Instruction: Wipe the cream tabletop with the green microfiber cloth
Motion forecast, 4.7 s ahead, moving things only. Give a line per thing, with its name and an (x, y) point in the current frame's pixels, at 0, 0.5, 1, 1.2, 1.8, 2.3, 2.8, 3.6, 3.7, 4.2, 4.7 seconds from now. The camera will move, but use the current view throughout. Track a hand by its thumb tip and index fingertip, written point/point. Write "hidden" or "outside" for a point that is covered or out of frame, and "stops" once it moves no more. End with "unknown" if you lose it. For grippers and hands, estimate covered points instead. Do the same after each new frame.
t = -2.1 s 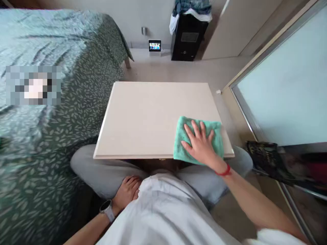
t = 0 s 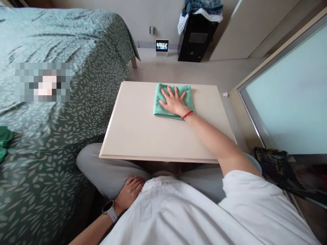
green microfiber cloth: (174, 101) (162, 144) (156, 90) (155, 95) (144, 134) (135, 92) (120, 140) (150, 91) (152, 91) (152, 147) (162, 96)
right hand: (160, 101)/(162, 90) (145, 158)/(141, 137) (142, 88)/(146, 79) (141, 96)/(143, 85) (128, 142)/(123, 126) (120, 90)/(123, 82) (107, 150)/(98, 144) (138, 87)/(142, 79) (142, 87)/(147, 80) (144, 164)/(129, 154) (151, 97)/(147, 88)

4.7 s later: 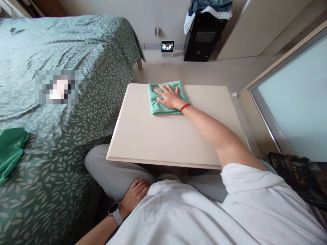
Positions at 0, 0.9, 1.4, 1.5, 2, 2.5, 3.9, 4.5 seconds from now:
green microfiber cloth: (168, 97) (179, 147) (180, 93) (180, 92) (187, 144) (188, 110) (201, 112) (208, 118)
right hand: (157, 99)/(154, 89) (163, 151)/(158, 133) (170, 88)/(172, 80) (170, 89)/(173, 80) (172, 144)/(169, 128) (175, 108)/(175, 98) (188, 110)/(186, 99) (194, 116)/(193, 104)

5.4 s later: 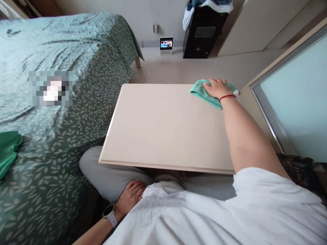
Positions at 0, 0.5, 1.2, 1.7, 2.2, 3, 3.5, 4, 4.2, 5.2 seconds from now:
green microfiber cloth: (213, 93) (228, 124) (155, 151) (118, 125) (148, 91) (213, 91) (126, 99) (178, 92) (216, 98) (144, 111)
right hand: (204, 82)/(207, 81) (222, 115)/(230, 106) (136, 165)/(137, 141) (102, 132)/(107, 126) (136, 84)/(143, 84) (208, 78)/(210, 84) (105, 106)/(109, 93) (164, 93)/(167, 82) (203, 91)/(212, 84) (131, 119)/(128, 106)

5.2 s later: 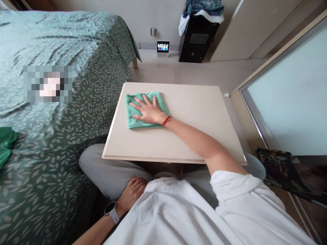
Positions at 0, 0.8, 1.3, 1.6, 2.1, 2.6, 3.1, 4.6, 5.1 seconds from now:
green microfiber cloth: (146, 110) (175, 115) (126, 132) (194, 115) (200, 134) (118, 146) (200, 148) (135, 90) (120, 140)
right hand: (133, 117)/(130, 104) (161, 113)/(167, 101) (112, 144)/(104, 132) (181, 116)/(180, 104) (184, 128)/(191, 116) (98, 160)/(89, 144) (190, 163)/(179, 148) (120, 90)/(122, 82) (114, 156)/(101, 152)

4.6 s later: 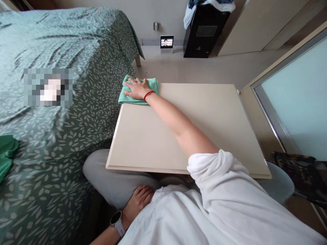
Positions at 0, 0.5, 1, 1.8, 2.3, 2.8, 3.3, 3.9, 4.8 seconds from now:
green microfiber cloth: (138, 91) (124, 147) (151, 99) (162, 151) (185, 92) (188, 150) (203, 96) (214, 147) (221, 93)
right hand: (123, 91)/(125, 83) (118, 165)/(104, 161) (139, 106)/(133, 96) (164, 178)/(145, 173) (172, 87)/(174, 78) (181, 170)/(164, 152) (190, 96)/(188, 85) (197, 157)/(188, 136) (214, 82)/(218, 81)

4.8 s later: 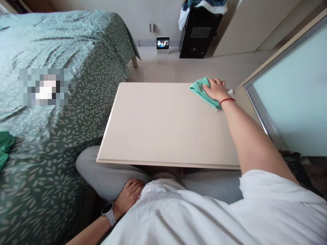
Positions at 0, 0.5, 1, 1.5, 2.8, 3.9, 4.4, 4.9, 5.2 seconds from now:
green microfiber cloth: (209, 93) (228, 142) (172, 148) (114, 148) (142, 139) (172, 140) (176, 91) (189, 153) (190, 136)
right hand: (202, 82)/(206, 81) (223, 132)/(231, 118) (153, 162)/(154, 137) (108, 156)/(96, 154) (140, 151)/(126, 144) (158, 152)/(151, 134) (163, 88)/(167, 79) (175, 163)/(167, 141) (176, 129)/(171, 125)

